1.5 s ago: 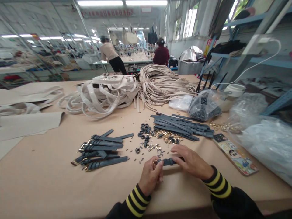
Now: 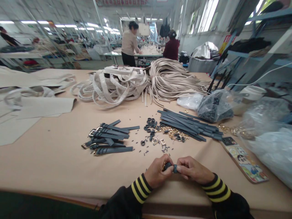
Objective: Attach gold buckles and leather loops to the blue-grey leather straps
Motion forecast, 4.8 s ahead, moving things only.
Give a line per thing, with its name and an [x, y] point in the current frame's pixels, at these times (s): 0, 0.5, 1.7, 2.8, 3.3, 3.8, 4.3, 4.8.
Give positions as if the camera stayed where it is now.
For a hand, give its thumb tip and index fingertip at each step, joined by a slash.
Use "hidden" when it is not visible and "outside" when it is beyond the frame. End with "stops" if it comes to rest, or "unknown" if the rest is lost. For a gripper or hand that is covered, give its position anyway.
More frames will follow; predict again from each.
blue-grey leather strap with gold buckle: [174, 168] [171, 164] [136, 142] [106, 131] stops
blue-grey leather strap: hidden hidden hidden [163, 150] [165, 151] [175, 154] [175, 155] [172, 155]
left hand: [171, 168]/[172, 167] [169, 157]/[168, 161] [130, 136]/[129, 137] [152, 141]/[152, 145] [155, 143]/[154, 149] [155, 142]/[154, 147] [156, 142]/[155, 146] [158, 146]/[157, 147]
right hand: [176, 168]/[181, 174] [171, 165]/[175, 173] [172, 142]/[174, 147] [175, 153]/[174, 158] [175, 154]/[172, 158] [189, 146]/[182, 154] [190, 147]/[184, 155] [182, 157]/[185, 166]

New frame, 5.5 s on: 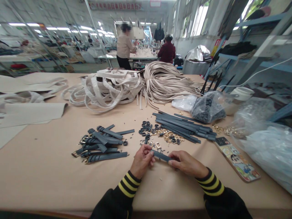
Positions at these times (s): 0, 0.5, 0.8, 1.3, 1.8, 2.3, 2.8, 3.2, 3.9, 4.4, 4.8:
blue-grey leather strap: [163, 157] [157, 156] [158, 159] [157, 154] [157, 152] [158, 153] [156, 154] [168, 143] [166, 143] [172, 144] [170, 146]
gold buckle: [151, 145] [151, 145] [151, 145] [151, 145] [151, 145] [151, 145] [151, 145] [152, 145] [157, 144] [163, 148] [160, 150]
blue-grey leather loop: [125, 143] [125, 143] [125, 143] [124, 141] [152, 149] [153, 151] [155, 153] hidden hidden hidden hidden
left hand: [155, 151]/[151, 150] [154, 154]/[157, 154] [155, 157]/[158, 160] [126, 144]/[126, 145] [153, 152]/[152, 151] [153, 152]/[151, 150] [160, 156]/[158, 157] [157, 149]/[158, 149] [159, 145]/[159, 144] [167, 148]/[164, 151] [167, 151]/[164, 156]
right hand: [170, 162]/[169, 164] [158, 157]/[157, 158] [157, 159]/[158, 161] [159, 155]/[158, 161] [159, 154]/[160, 160] [160, 155]/[163, 161] [159, 155]/[160, 156] [168, 145]/[168, 151] [169, 146]/[168, 149] [167, 148]/[166, 148] [165, 151]/[167, 155]

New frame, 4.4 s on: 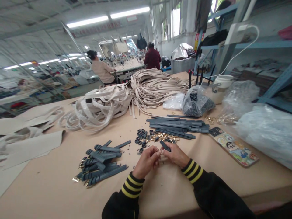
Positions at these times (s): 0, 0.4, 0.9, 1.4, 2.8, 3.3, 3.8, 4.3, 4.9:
blue-grey leather strap: [166, 147] [164, 149] [160, 150] [157, 158] [158, 156] [157, 154] [154, 155] [154, 155] [156, 155]
gold buckle: [159, 153] [156, 156] [157, 157] [154, 157] [154, 155] [154, 156] [156, 159] stops
left hand: [161, 152]/[159, 156] [160, 155]/[159, 160] [157, 154]/[158, 157] [154, 154]/[156, 152] [154, 154]/[153, 156] [156, 156]/[155, 156] [153, 155]/[154, 156] [152, 155]/[153, 155] [155, 159]/[157, 155]
right hand: [162, 151]/[161, 152] [160, 155]/[161, 159] [161, 152]/[161, 155] [160, 160]/[159, 162] [160, 160]/[157, 162] [157, 158]/[155, 154] [158, 159]/[158, 160] [159, 159]/[159, 159] [157, 157]/[160, 155]

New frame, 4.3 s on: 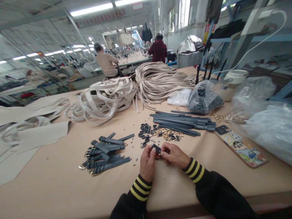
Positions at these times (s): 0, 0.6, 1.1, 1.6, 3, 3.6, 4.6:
blue-grey leather strap: [157, 150] [159, 150] [161, 151] [160, 162] [162, 161] [162, 158] [159, 156]
gold buckle: [159, 154] [161, 155] [160, 153] [161, 158] [158, 157] [157, 155] [152, 158]
left hand: [156, 149]/[157, 149] [158, 153]/[161, 150] [155, 150]/[161, 151] [161, 156]/[161, 160] [160, 159]/[160, 159] [159, 155]/[157, 158] [156, 155]/[156, 160]
right hand: [162, 154]/[163, 154] [161, 152]/[164, 149] [162, 151]/[164, 150] [161, 161]/[163, 156] [164, 161]/[165, 162] [162, 159]/[167, 163] [149, 145]/[148, 144]

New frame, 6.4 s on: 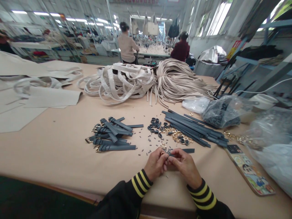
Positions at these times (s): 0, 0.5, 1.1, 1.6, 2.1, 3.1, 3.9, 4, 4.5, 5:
blue-grey leather strap: [180, 152] [179, 152] [177, 161] [173, 161] [173, 163] [172, 161] [163, 157] [157, 149] [118, 122] [119, 122]
gold buckle: [163, 155] [162, 155] [161, 155] [161, 157] [163, 159] [163, 156] [156, 153] hidden hidden hidden
left hand: [168, 153]/[166, 158] [168, 152]/[167, 158] [170, 155]/[166, 159] [170, 155]/[166, 159] [171, 159]/[166, 161] [170, 156]/[168, 160] [162, 151]/[160, 155] [150, 141]/[147, 146] [132, 124]/[128, 118] [163, 143]/[165, 144]
right hand: [168, 157]/[170, 156] [166, 156]/[167, 157] [183, 164]/[184, 167] [174, 163]/[178, 175] [174, 165]/[175, 172] [170, 162]/[173, 170] [164, 158]/[164, 167] [168, 152]/[169, 158] [187, 133]/[186, 132] [188, 135]/[187, 135]

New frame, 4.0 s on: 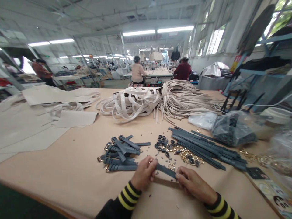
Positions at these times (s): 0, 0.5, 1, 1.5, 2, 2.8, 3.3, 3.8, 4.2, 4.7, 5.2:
blue-grey leather strap: [165, 170] [127, 140] stops
blue-grey leather strap: hidden [194, 149] [194, 151] [191, 159] [176, 169] [175, 170] [179, 172] [178, 172] [178, 174] [178, 167] [179, 162]
blue-grey leather loop: hidden hidden hidden hidden hidden hidden hidden [169, 154] [169, 154] [168, 153] [173, 159]
left hand: [158, 160]/[155, 166] [141, 142]/[137, 136] [172, 163]/[174, 165] [170, 159]/[172, 161] [165, 156]/[164, 161] [171, 161]/[169, 168] [174, 167]/[175, 169] [165, 158]/[166, 160] [170, 162]/[169, 166] [167, 157]/[170, 157] [172, 159]/[171, 162]
right hand: [177, 174]/[179, 182] [197, 152]/[196, 150] [199, 154]/[198, 154] [194, 159]/[193, 162] [181, 170]/[183, 173] [176, 172]/[176, 173] [176, 171]/[176, 172] [177, 171]/[176, 174] [176, 171]/[175, 175] [178, 167]/[181, 173] [180, 163]/[181, 170]

